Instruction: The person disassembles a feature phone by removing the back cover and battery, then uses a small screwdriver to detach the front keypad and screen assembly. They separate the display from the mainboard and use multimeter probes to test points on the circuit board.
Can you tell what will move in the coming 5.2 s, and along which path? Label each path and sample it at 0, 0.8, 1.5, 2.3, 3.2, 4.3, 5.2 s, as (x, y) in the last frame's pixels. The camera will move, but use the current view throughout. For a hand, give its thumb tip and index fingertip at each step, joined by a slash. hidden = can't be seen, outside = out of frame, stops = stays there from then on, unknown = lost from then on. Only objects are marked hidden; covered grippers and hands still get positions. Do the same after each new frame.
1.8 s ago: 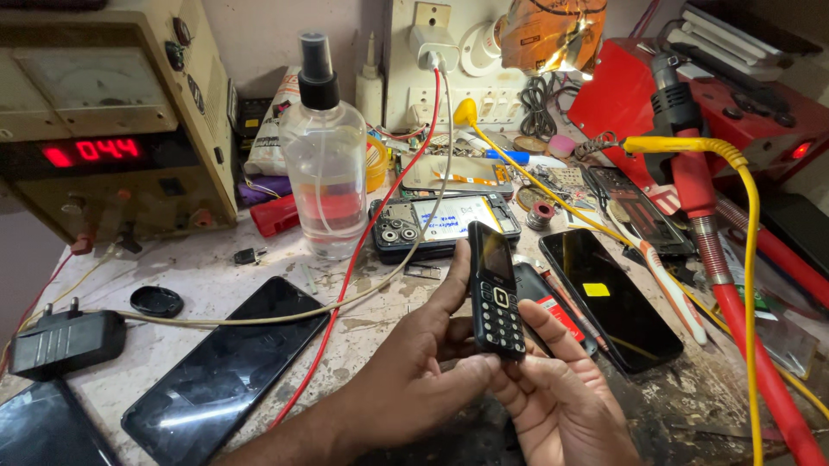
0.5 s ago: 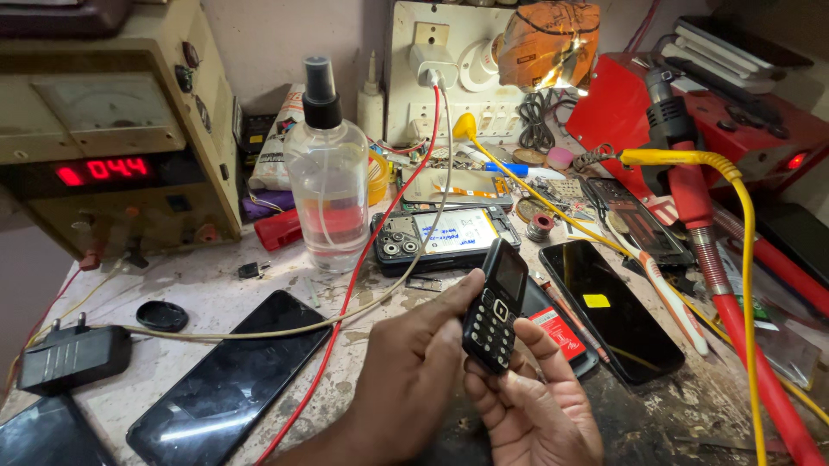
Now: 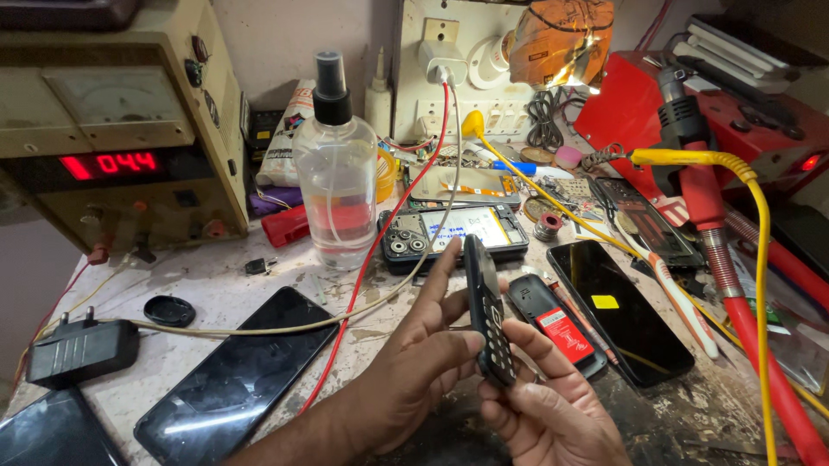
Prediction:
feature phone body with display and circuit board: (483, 312) (481, 337) (482, 340) (482, 343) (482, 346) (471, 334) (450, 333)
feature phone front cover with keypad: (492, 311) (488, 336) (491, 340) (491, 342) (492, 347) (485, 345) (567, 318)
left hand: (471, 341)/(458, 243) (489, 359)/(462, 263) (499, 405)/(449, 272) (490, 384)/(470, 265) (478, 347)/(465, 268) (488, 327)/(461, 261) (435, 285)/(439, 255)
right hand: (522, 384)/(507, 327) (510, 404)/(509, 336) (508, 402)/(533, 365) (509, 413)/(590, 337) (506, 409)/(562, 346) (531, 388)/(512, 344) (629, 346)/(624, 318)

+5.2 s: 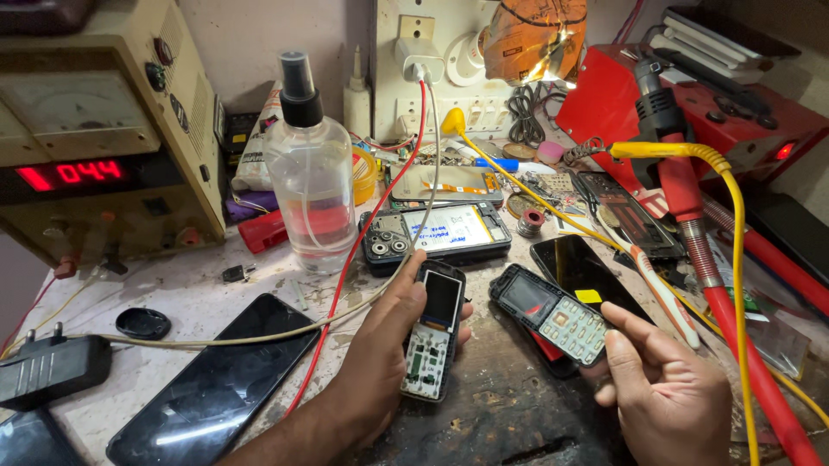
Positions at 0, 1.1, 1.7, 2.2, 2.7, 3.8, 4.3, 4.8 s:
feature phone body with display and circuit board: (433, 333) (439, 333) (472, 341) (500, 383) (488, 389) (493, 398) (494, 399) (504, 401)
feature phone front cover with keypad: (549, 313) (530, 322) (537, 317) stops
metal tweezers: hidden hidden hidden hidden (671, 429) (664, 450) (620, 374) (602, 345)
left hand: (416, 285)/(420, 254) (416, 286)/(445, 254) (458, 335)/(446, 270) (494, 422)/(485, 347) (472, 435)/(493, 326) (475, 441)/(492, 370) (475, 439)/(500, 367) (476, 434)/(516, 370)
right hand: (611, 338)/(607, 311) (590, 344)/(601, 324) (645, 387)/(648, 374) outside/(702, 440) (684, 424)/(671, 388) (595, 419)/(605, 410) (563, 386)/(573, 381) (570, 366)/(573, 358)

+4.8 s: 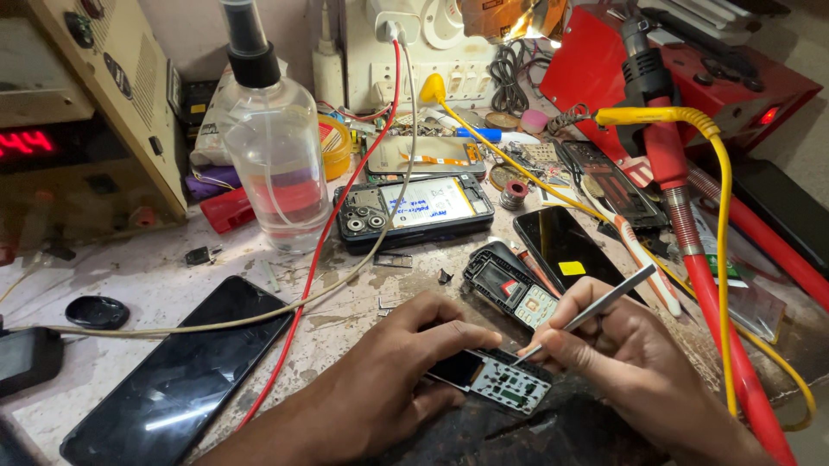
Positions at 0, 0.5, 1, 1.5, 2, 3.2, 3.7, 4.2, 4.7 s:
feature phone body with display and circuit board: (486, 375) (487, 362) (500, 392) (473, 369) (456, 356) (445, 359) (439, 356) (460, 359) (456, 354)
metal tweezers: (587, 315) (613, 317) (592, 310) (609, 325) (590, 313) (570, 311) (551, 307) (572, 308) (581, 305)
left hand: (458, 410)/(498, 343) (467, 401)/(466, 292) (481, 393)/(485, 301) (464, 345)/(468, 299) (491, 360)/(468, 263) (470, 372)/(449, 267) (479, 374)/(447, 270) (450, 400)/(457, 293) (444, 392)/(438, 331)
right hand: (554, 337)/(557, 329) (561, 328)/(565, 321) (536, 310)/(549, 300) (548, 313)/(559, 307) (536, 305)/(542, 307) (512, 306)/(513, 302) (527, 304)/(515, 300) (541, 314)/(533, 306) (531, 322)/(520, 315)

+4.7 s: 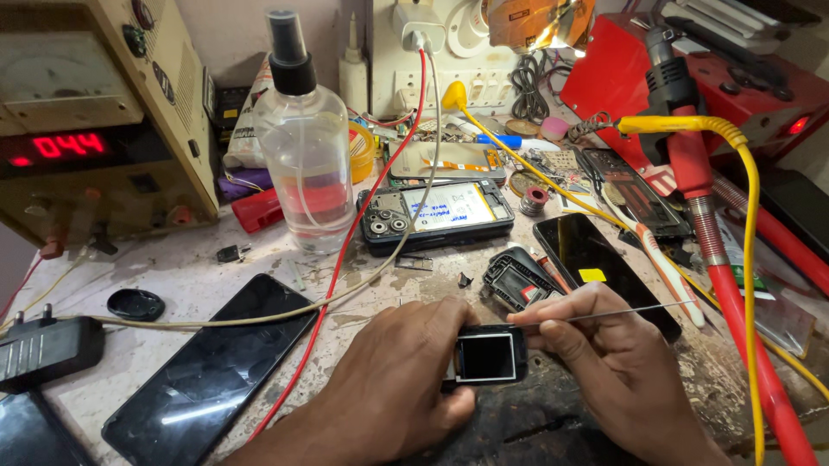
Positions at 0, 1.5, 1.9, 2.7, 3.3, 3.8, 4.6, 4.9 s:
feature phone body with display and circuit board: (477, 359) (494, 367) (486, 360) (489, 361) (484, 350) (478, 347) (488, 349) (493, 353)
metal tweezers: (604, 313) (586, 281) (611, 306) (586, 277) (587, 273) (541, 284) (543, 271) (532, 261)
left hand: (464, 396)/(459, 335) (466, 387)/(485, 337) (465, 382)/(474, 333) (459, 397)/(479, 330) (472, 387)/(482, 305) (461, 385)/(464, 246) (454, 376)/(475, 266) (453, 371)/(479, 276)
right hand: (552, 329)/(541, 322) (553, 321)/(546, 314) (559, 333)/(557, 324) (559, 306)/(552, 303) (539, 304)/(539, 293) (499, 313)/(494, 304) (502, 308)/(499, 307) (505, 296)/(501, 288)

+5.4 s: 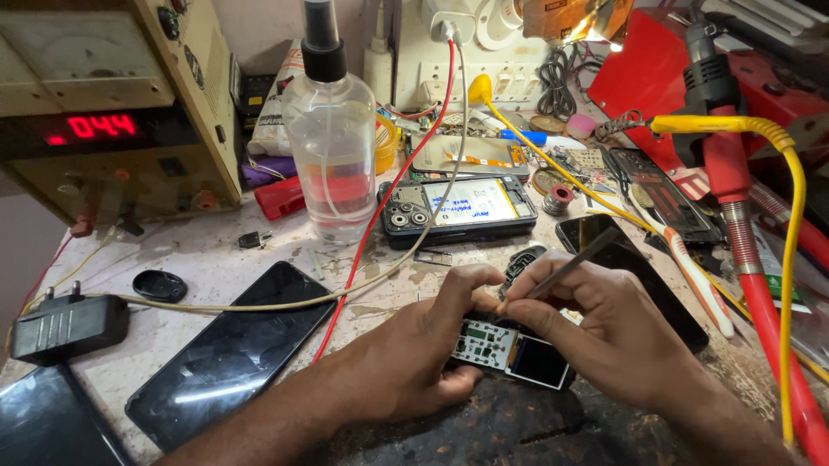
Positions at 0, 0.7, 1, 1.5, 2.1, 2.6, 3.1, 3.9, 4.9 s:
feature phone body with display and circuit board: (513, 353) (515, 355) (512, 344) (522, 357) (537, 358) (532, 360) (511, 355) (521, 341) (518, 336)
metal tweezers: (560, 273) (624, 248) (635, 317) (626, 336) (644, 327) (620, 323) (627, 355) (687, 311) (740, 376)
left hand: (473, 374)/(493, 275) (474, 380)/(490, 328) (485, 376)/(485, 315) (492, 396)/(487, 333) (510, 389)/(525, 323) (498, 409)/(524, 307) (512, 408)/(496, 304) (522, 369)/(511, 303) (522, 361)/(511, 307)
right hand: (516, 311)/(513, 304) (598, 272)/(580, 264) (595, 369)/(597, 300) (570, 414)/(573, 318) (590, 411)/(582, 324) (587, 378)/(580, 308) (575, 359)/(579, 336) (666, 340)/(629, 300) (676, 342)/(671, 331)

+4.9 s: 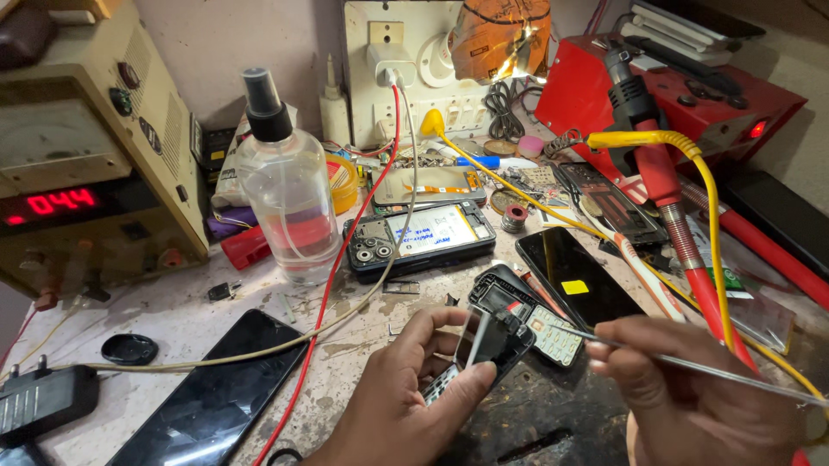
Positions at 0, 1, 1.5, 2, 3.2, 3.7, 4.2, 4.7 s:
feature phone body with display and circuit board: (482, 351) (480, 364) (472, 359) (488, 365) (506, 381) (500, 378) (498, 383) (498, 372)
metal tweezers: (680, 362) (562, 400) (599, 421) (633, 403) hidden (639, 404) (650, 389) (654, 392)
left hand: (487, 374)/(474, 324) (509, 412)/(494, 336) (501, 411)/(478, 309) (488, 405)/(489, 333) (478, 414)/(485, 359) (473, 415)/(482, 355) (478, 417)/(482, 357) (481, 403)/(478, 357)
right hand: (622, 338)/(619, 329) (556, 415)/(558, 401) (550, 406)/(560, 390) (600, 403)/(612, 370) (564, 408)/(547, 368) (572, 378)/(599, 367) (579, 374)/(609, 368) (583, 374)/(607, 364)

